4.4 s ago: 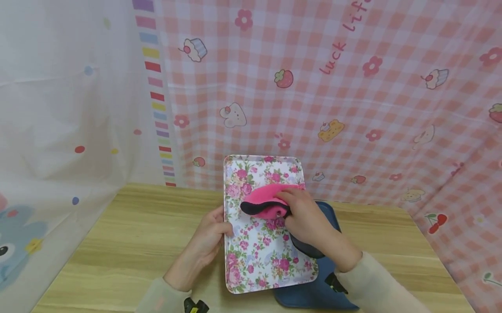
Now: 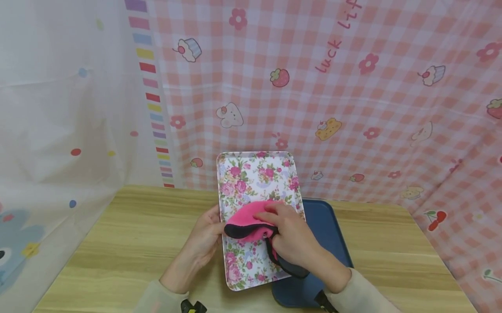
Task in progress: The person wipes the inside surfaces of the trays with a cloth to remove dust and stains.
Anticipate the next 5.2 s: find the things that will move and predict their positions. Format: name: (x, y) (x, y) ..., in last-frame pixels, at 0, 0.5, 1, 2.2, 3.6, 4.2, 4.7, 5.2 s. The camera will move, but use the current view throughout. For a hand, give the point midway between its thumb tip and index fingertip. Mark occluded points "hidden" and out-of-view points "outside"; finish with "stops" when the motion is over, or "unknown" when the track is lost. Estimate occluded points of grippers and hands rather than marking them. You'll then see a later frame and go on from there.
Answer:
pink and dark gray cloth: (256, 225) (247, 229) (244, 239) (280, 235) (265, 271) (246, 270) (246, 253) (249, 234)
right hand: (264, 220) (251, 226) (250, 239) (286, 233) (271, 261) (251, 265) (247, 249) (251, 228)

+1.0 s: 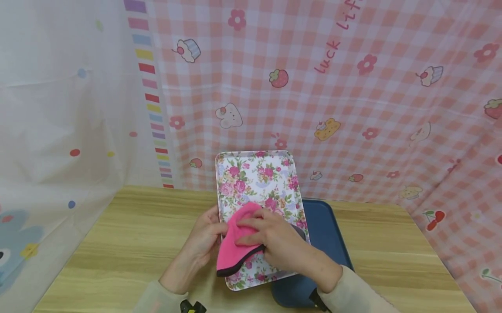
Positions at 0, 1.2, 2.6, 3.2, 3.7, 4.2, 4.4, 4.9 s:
pink and dark gray cloth: (243, 239) (279, 235) (265, 271) (245, 270) (245, 253) (248, 234) (246, 226) (242, 216)
right hand: (249, 239) (285, 233) (270, 261) (250, 265) (246, 249) (250, 228) (247, 221) (241, 210)

